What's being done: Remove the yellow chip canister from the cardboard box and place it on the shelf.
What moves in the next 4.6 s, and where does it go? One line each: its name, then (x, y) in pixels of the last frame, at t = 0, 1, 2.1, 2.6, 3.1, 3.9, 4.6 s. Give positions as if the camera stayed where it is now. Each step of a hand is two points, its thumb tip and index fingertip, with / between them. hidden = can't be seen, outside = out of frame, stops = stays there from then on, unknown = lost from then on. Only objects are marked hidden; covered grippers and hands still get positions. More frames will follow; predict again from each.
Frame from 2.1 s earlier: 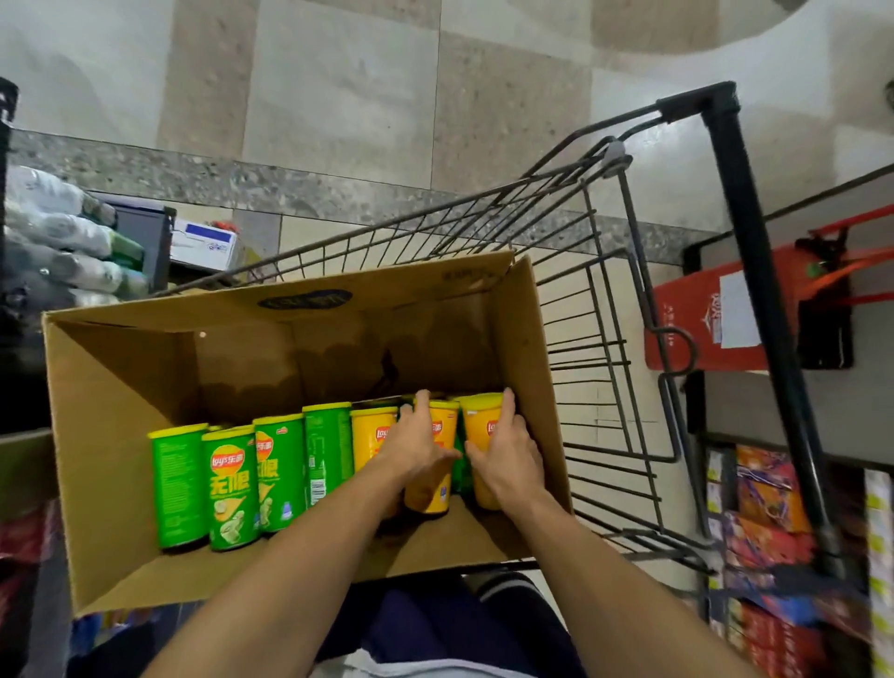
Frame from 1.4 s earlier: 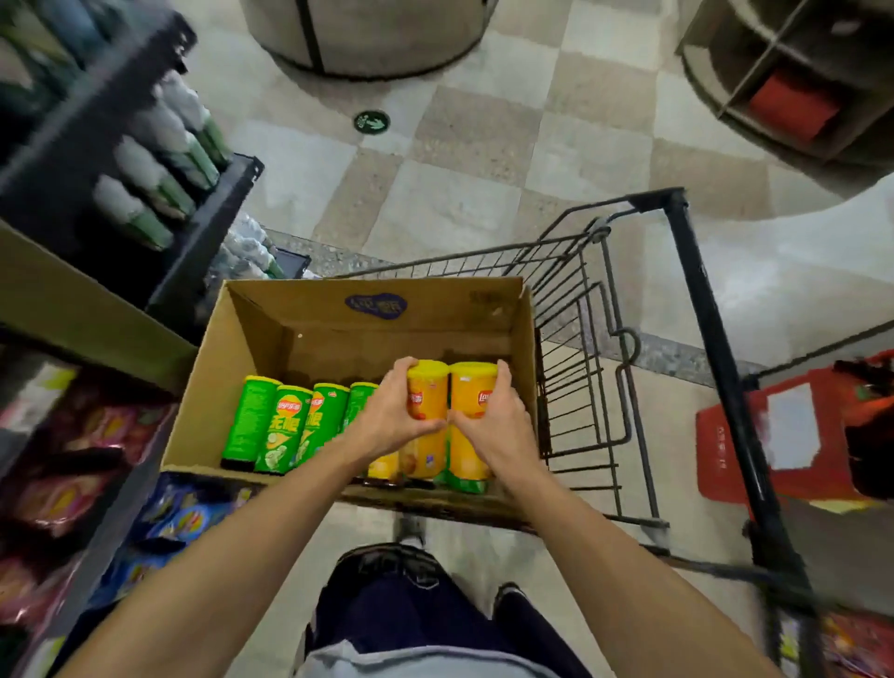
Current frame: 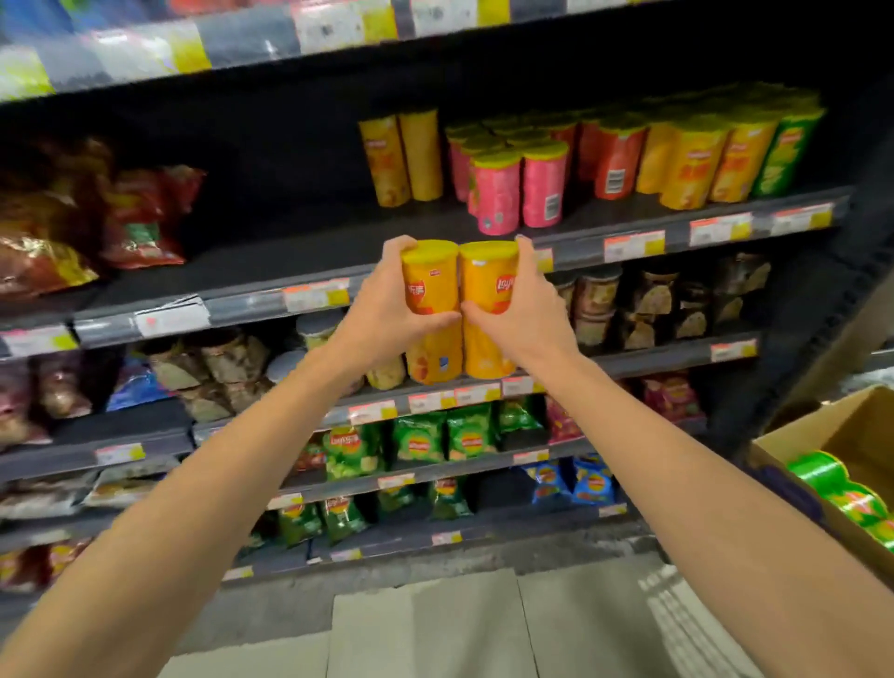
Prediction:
yellow chip canister: (433, 312) (358, 184) (352, 182) (347, 186) (346, 187) (352, 184) (375, 165)
yellow chip canister: (490, 309) (408, 189) (415, 171) (422, 161) stops
left hand: (459, 313)/(418, 243) (382, 188)/(337, 129) (378, 210)/(336, 147) (376, 209)/(336, 149) (377, 209)/(336, 149) (376, 202)/(340, 134) (393, 173)/(360, 120)
right hand: (465, 301)/(523, 231) (383, 178)/(431, 115) (402, 181)/(437, 125) (413, 173)/(447, 125) (415, 183)/(449, 131) (421, 223)/(435, 244) (422, 233)/(435, 240)

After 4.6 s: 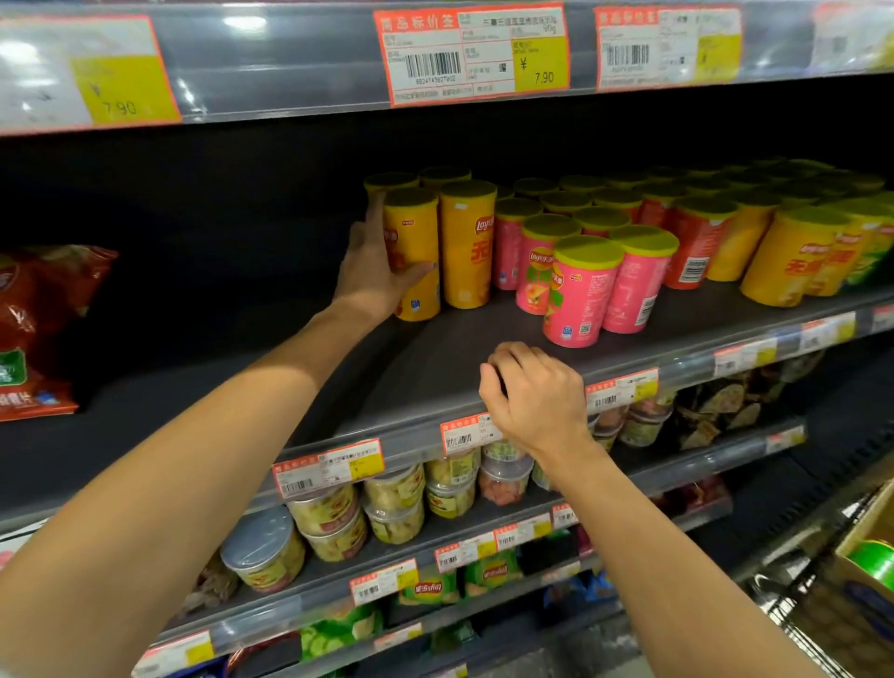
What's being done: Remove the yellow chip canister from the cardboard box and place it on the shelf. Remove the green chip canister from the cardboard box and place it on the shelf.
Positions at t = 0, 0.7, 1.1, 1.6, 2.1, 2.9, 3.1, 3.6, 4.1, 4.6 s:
left hand: (430, 263)/(380, 188) (444, 278)/(381, 211) (698, 391)/(706, 333) outside outside outside outside outside outside outside
right hand: (491, 355)/(498, 357) (493, 384)/(499, 361) (702, 410)/(702, 374) outside outside outside outside outside outside outside

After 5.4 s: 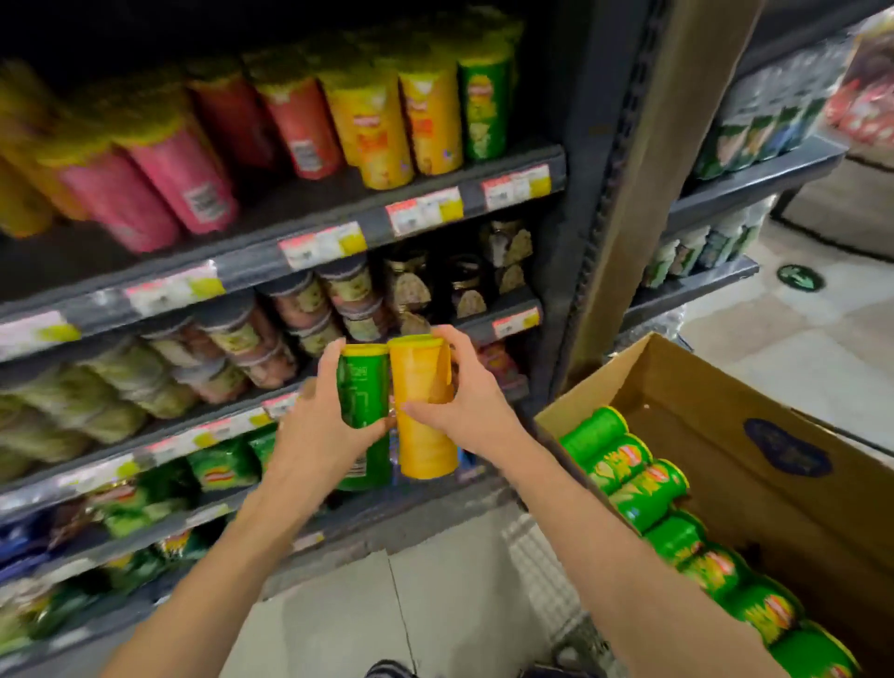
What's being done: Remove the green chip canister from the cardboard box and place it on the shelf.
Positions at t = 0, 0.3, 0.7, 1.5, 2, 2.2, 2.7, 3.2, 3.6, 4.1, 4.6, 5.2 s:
yellow chip canister: (423, 407) (158, 428) outside outside outside outside outside outside outside outside outside outside
green chip canister: (363, 417) (69, 466) outside outside outside outside outside outside outside outside stops
left hand: (397, 415)/(337, 336) (119, 447)/outside outside outside outside outside outside outside outside outside outside outside
right hand: (406, 406)/(432, 329) (117, 438)/(139, 335) outside outside outside outside outside outside outside outside outside outside

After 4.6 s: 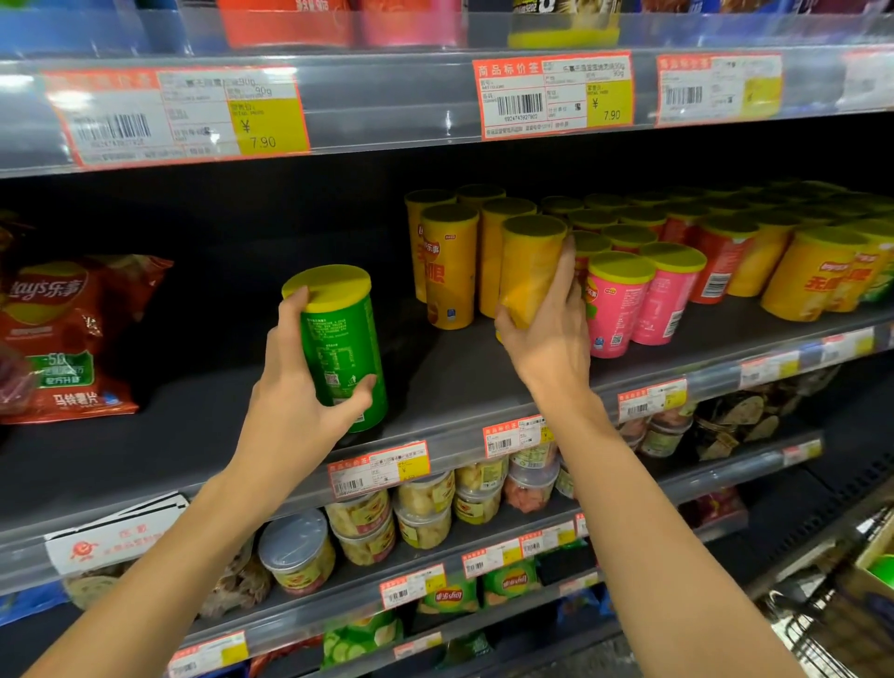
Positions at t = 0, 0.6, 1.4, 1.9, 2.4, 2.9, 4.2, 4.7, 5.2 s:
green chip canister: (339, 350) (340, 350) (360, 280) (375, 252) stops
left hand: (375, 383)/(309, 291) (370, 371)/(314, 293) (372, 295)/(337, 225) (384, 269)/(352, 202) (384, 267)/(352, 201) (384, 269)/(336, 195) outside outside outside
right hand: (501, 305)/(574, 240) (445, 375)/(468, 389) (451, 379)/(469, 386) (460, 380)/(470, 384) (456, 381)/(467, 382) (457, 378)/(471, 388) outside outside outside

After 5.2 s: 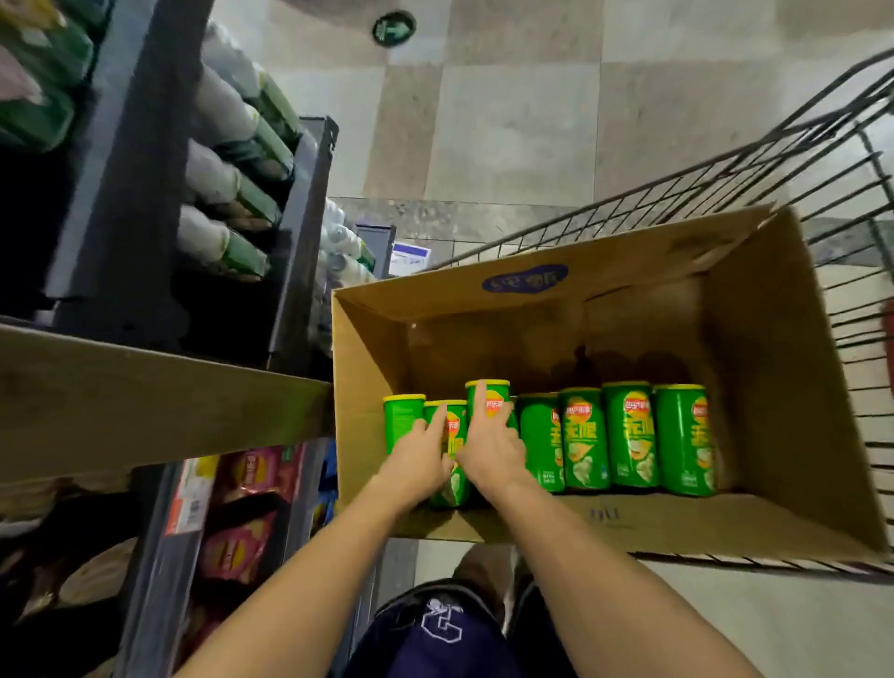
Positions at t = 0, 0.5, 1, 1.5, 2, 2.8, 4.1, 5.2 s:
green chip canister: (447, 453) (460, 447) (475, 441) (386, 501) outside hidden hidden hidden
green chip canister: (490, 431) (500, 424) (560, 409) (444, 423) outside hidden hidden hidden
left hand: (450, 453)/(442, 400) (490, 454)/(441, 390) (509, 448)/(451, 381) (428, 496)/(302, 463) outside unknown
right hand: (466, 445)/(485, 379) (493, 449)/(507, 365) (560, 438)/(551, 339) (459, 470)/(411, 331) outside unknown

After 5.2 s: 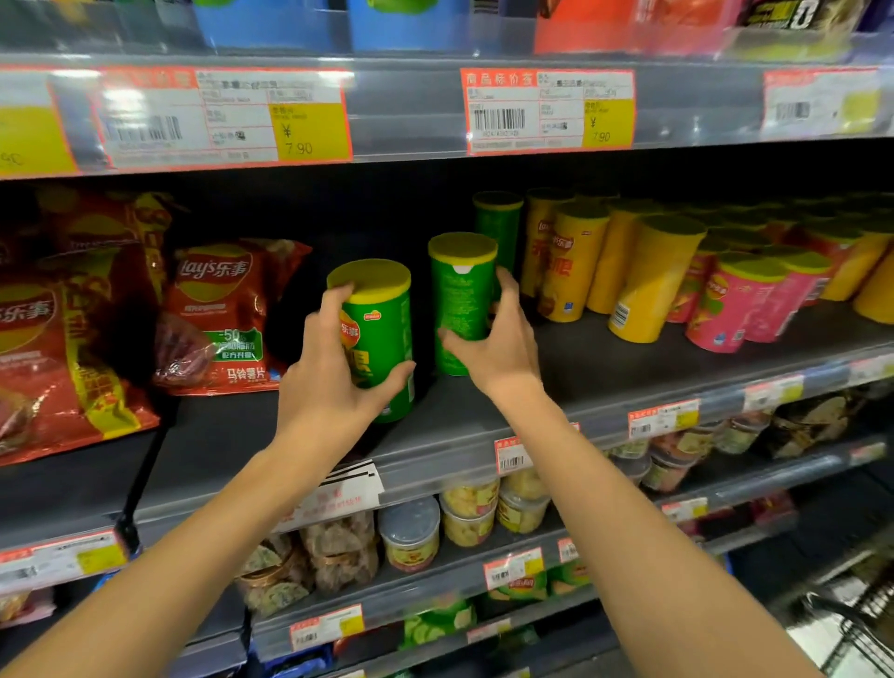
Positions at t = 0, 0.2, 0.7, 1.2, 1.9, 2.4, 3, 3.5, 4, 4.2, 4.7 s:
green chip canister: (376, 341) (378, 340) (378, 338) (379, 335) (378, 336) (377, 338) (383, 312) (395, 270) (400, 256) (401, 257) (411, 253)
green chip canister: (462, 305) (457, 282) (457, 262) (454, 254) stops
left hand: (414, 365)/(354, 291) (415, 367)/(354, 290) (415, 368)/(351, 292) (414, 366)/(353, 289) (414, 366)/(351, 288) (415, 365)/(356, 289) (411, 339)/(354, 261) (413, 293)/(371, 222) (416, 275)/(376, 207) (417, 275)/(375, 205) (504, 371)/(506, 318)
right hand: (441, 330)/(495, 266) (439, 315)/(488, 260) (443, 288)/(482, 261) (444, 279)/(479, 260) (443, 276)/(474, 260) (470, 325)/(487, 319) (502, 377)/(505, 404) (511, 380)/(506, 398) (512, 381)/(506, 396) (513, 381)/(506, 392) (531, 399)/(528, 380)

